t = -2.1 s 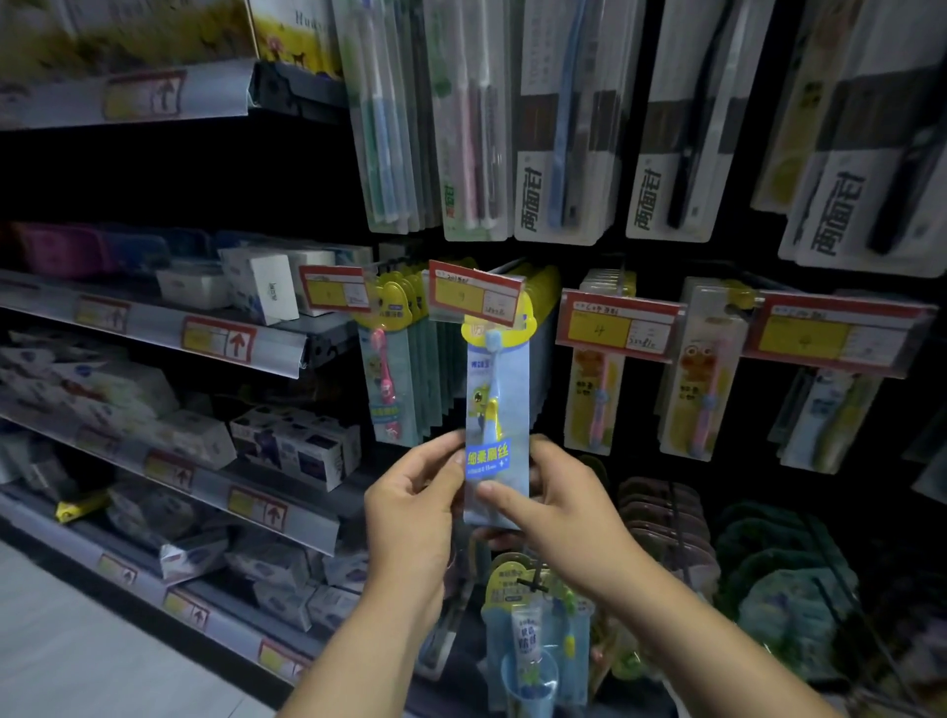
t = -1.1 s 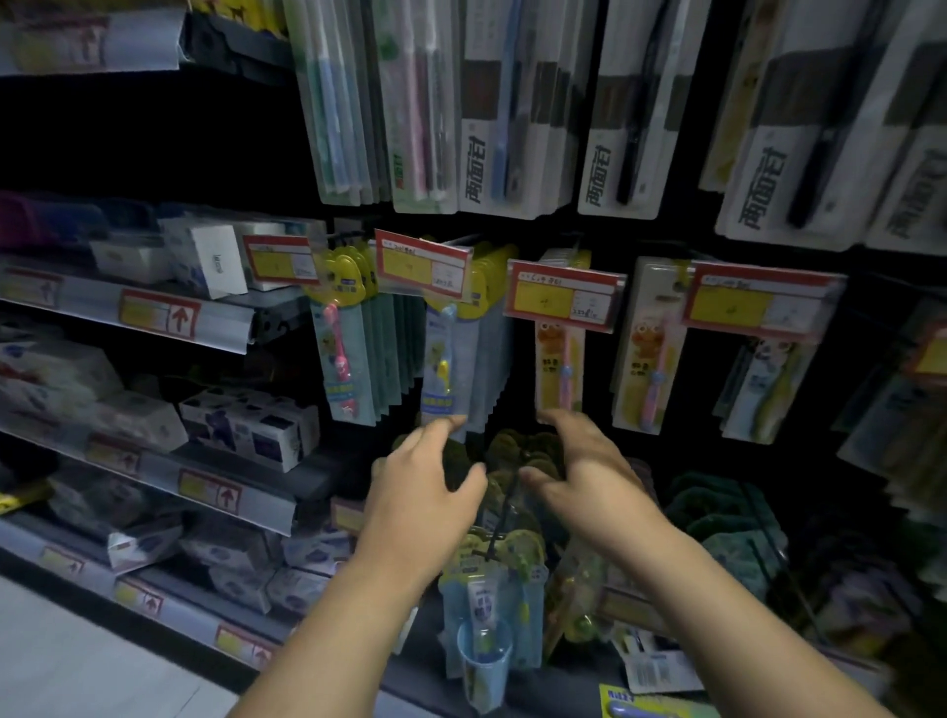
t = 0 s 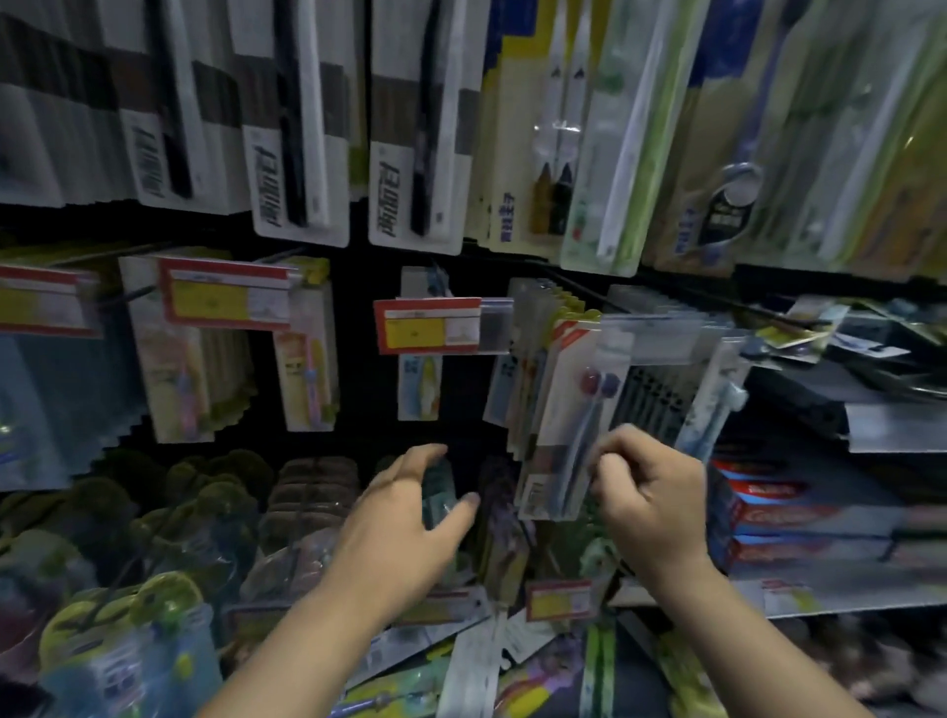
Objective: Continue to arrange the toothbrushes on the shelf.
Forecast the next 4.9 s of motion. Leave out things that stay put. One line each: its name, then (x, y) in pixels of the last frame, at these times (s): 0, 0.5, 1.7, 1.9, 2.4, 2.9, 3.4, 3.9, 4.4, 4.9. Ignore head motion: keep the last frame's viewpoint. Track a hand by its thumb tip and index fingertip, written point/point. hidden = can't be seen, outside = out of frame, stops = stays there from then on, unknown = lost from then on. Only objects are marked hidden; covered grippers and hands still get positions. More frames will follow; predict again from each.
white twin pack with blue and grey toothbrushes: (577, 422) (577, 420) (587, 420) (590, 427) (593, 430) (627, 449) (639, 474) (662, 509) (664, 524) (703, 566)
second white twin pack with blue and grey toothbrushes: hidden (541, 416) (552, 413) (551, 413) (553, 419) (574, 433) (586, 449) (591, 475) (589, 483) (606, 508)
left hand: (476, 487)/(444, 433) (484, 397)/(475, 382) (577, 403)/(526, 357) (603, 419)/(531, 360) (596, 411)/(541, 368) (620, 390)/(559, 360) (634, 407)/(573, 374) (661, 434)/(585, 392) (659, 444)/(594, 400) (709, 484)/(605, 420)
right hand: (607, 449)/(590, 469) (607, 387)/(582, 390) (595, 376)/(559, 384) (596, 370)/(567, 377) (613, 372)/(571, 374) (667, 359)/(585, 359) (637, 393)/(594, 395) (662, 419)/(614, 413) (672, 423)/(614, 409) (683, 460)/(629, 444)

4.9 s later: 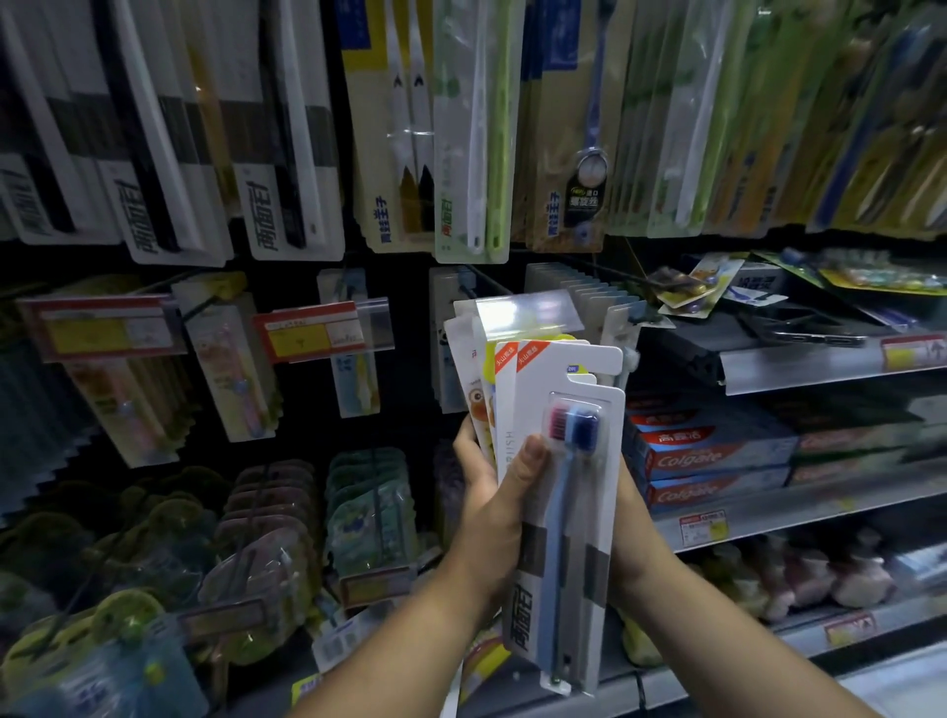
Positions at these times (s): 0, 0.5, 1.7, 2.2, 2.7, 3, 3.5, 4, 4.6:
white twin pack with blue and grey toothbrushes: (562, 511) (570, 556) (335, 527) (308, 492) (355, 486) (378, 472) (222, 577) outside outside
second white twin pack with blue and grey toothbrushes: (506, 474) (494, 513) (277, 538) (279, 539) (283, 538) (261, 532) outside outside outside
second blue children's pack with pink toothbrush: hidden hidden (219, 512) (195, 493) (203, 487) (172, 488) outside hidden hidden
left hand: (563, 441)/(502, 395) (562, 491)/(495, 419) (278, 442)/(356, 458) (258, 450)/(329, 453) (291, 484)/(304, 504) (255, 485)/(272, 494) outside unknown
right hand: (555, 423)/(518, 414) (559, 466)/(520, 455) (295, 479)/(298, 497) (296, 442)/(293, 468) (340, 443)/(342, 455) (372, 434)/(366, 431) (230, 540)/(231, 533) outside outside

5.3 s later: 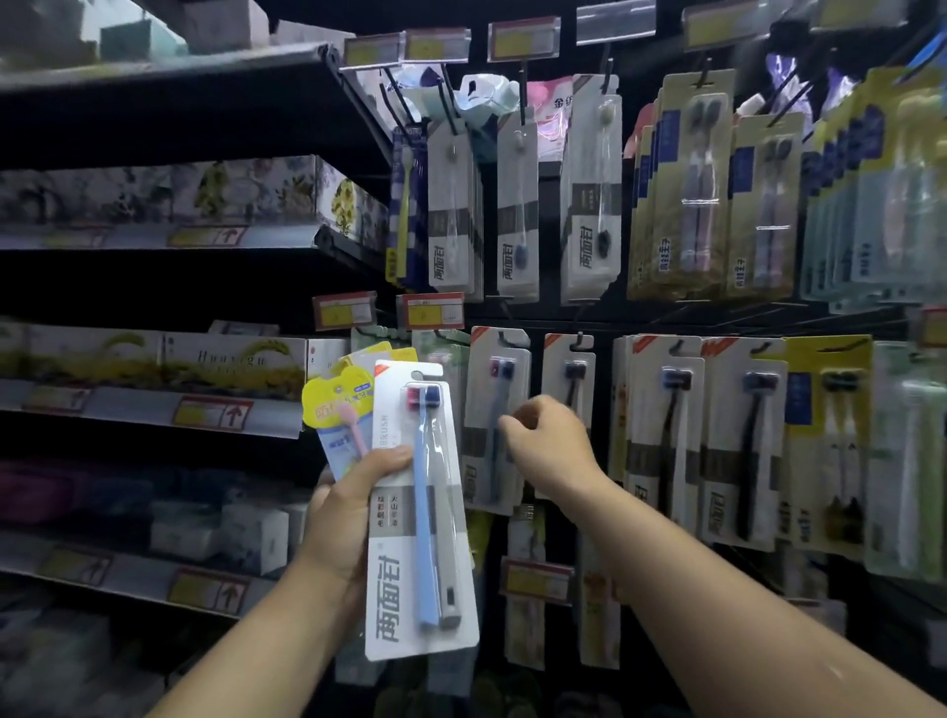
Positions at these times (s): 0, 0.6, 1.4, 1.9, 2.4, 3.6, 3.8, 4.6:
white twin pack with blue and grey toothbrushes: (496, 422) (509, 401) hidden hidden hidden hidden hidden hidden
second white twin pack with blue and grey toothbrushes: (417, 511) (471, 451) (510, 429) (493, 428) stops
yellow-white cartoon pack with peach toothbrush: hidden hidden (444, 472) (442, 499) (450, 609) (530, 716) (532, 707) (611, 616)
yellow-white cartoon pack with purple toothbrush: hidden hidden hidden hidden hidden (443, 683) (434, 690) (489, 680)
second blue children's pack with pink toothbrush: (349, 452) (389, 470) (395, 499) (396, 531) (397, 649) outside outside outside
left hand: (413, 458)/(418, 459) (424, 423)/(399, 430) (422, 459)/(402, 456) (431, 488)/(405, 481) (435, 601)/(414, 583) (450, 701)/outside (449, 702)/outside (498, 711)/(473, 702)
right hand: (503, 416)/(511, 421) (464, 449)/(465, 443) (508, 428)/(520, 413) (490, 448)/(528, 437) (437, 623)/(450, 600) outside/(537, 704) outside/(536, 695) (627, 609)/(620, 589)

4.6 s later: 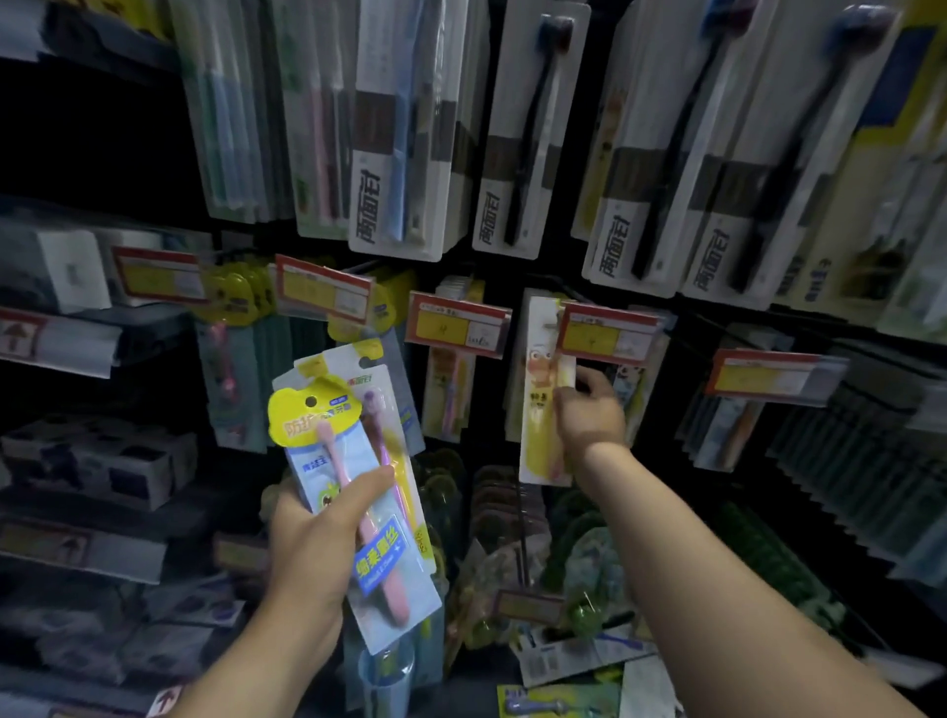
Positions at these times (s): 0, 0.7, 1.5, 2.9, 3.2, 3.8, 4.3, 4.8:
yellow-white cartoon pack with purple toothbrush: (382, 437) (341, 463) (397, 466) (483, 389) stops
yellow-white cartoon pack with pink-blue toothbrush: hidden hidden hidden (459, 445) (483, 454) (484, 445) (513, 421) (547, 402)
second yellow-white cartoon pack with purple toothbrush: hidden hidden hidden hidden hidden (418, 395) (385, 394) (419, 403)
second blue children's pack with pink toothbrush: (352, 511) (305, 534) (290, 546) (422, 514) (442, 506) (424, 505) (406, 500) (415, 513)
left hand: (397, 471)/(370, 464) (348, 493)/(328, 474) (332, 505)/(302, 484) (464, 492)/(445, 463) (484, 485)/(455, 458) (469, 471)/(434, 465) (445, 466)/(402, 464) (458, 490)/(425, 473)
right hand: (567, 384)/(563, 366) (404, 474)/(399, 480) (400, 482)/(404, 476) (455, 460)/(447, 471) (507, 458)/(493, 466) (503, 453)/(493, 460) (526, 435)/(519, 441) (567, 425)/(556, 428)

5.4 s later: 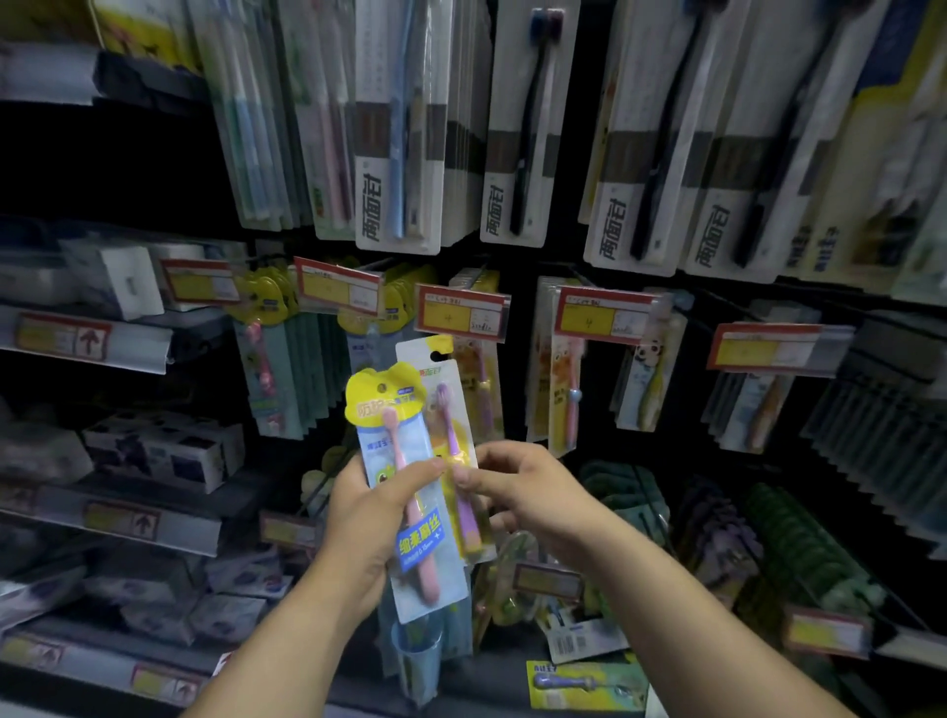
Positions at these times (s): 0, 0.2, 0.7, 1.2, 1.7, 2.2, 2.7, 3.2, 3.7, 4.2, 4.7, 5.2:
second yellow-white cartoon pack with purple toothbrush: (451, 444) (447, 445) (478, 392) (466, 368) stops
blue children's pack with pink toothbrush: hidden hidden hidden (346, 440) (290, 446) (289, 398) (319, 382) (324, 358) (324, 358) hidden hidden hidden
second blue children's pack with pink toothbrush: (407, 491) (401, 491) (386, 489) (337, 497) (297, 498) (292, 511) (310, 503) (275, 508) (349, 420) (350, 400) (365, 401) (353, 395)
left hand: (446, 466)/(430, 450) (439, 462)/(420, 452) (420, 464)/(406, 455) (375, 459)/(372, 451) (332, 453)/(327, 446) (324, 459)/(323, 446) (341, 459)/(336, 446) (279, 450)/(280, 471) (319, 446)/(326, 414) (332, 470)/(331, 414) (338, 477)/(342, 417) (326, 466)/(329, 421)
right hand: (452, 470)/(455, 482) (458, 458)/(459, 468) (484, 389)/(480, 396) (436, 449)/(446, 451) (371, 480)/(361, 492) (380, 414)/(370, 421) (388, 406)/(383, 416) (348, 466)/(356, 458) (355, 440)/(359, 430) (355, 404)/(354, 399) (388, 405)/(376, 422) (374, 394)/(358, 404)

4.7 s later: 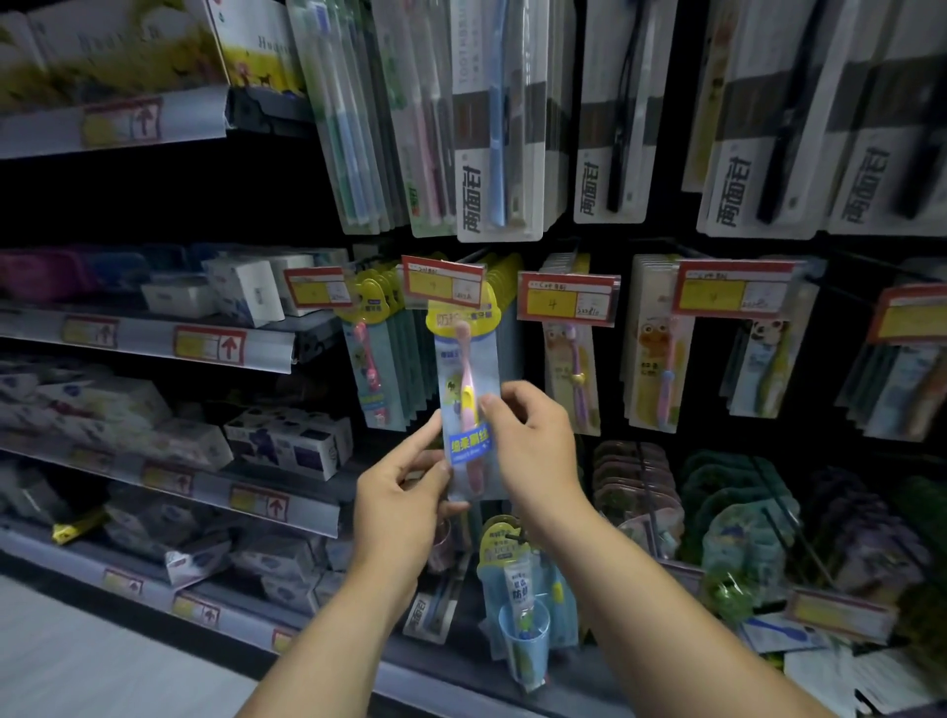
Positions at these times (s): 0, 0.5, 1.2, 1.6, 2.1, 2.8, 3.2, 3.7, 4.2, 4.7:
left hand: (447, 466)/(448, 408) (436, 456)/(437, 412) (436, 469)/(442, 420) (435, 467)/(441, 417) (444, 449)/(450, 417) (494, 473)/(452, 431) (729, 491)/(681, 434) outside/(935, 467) outside (798, 47)/(700, 57)
right hand: (492, 395)/(481, 412) (477, 384)/(464, 395) (479, 397)/(465, 409) (473, 396)/(463, 410) (493, 385)/(481, 397) (632, 447)/(641, 393) (844, 499)/(851, 426) outside outside outside

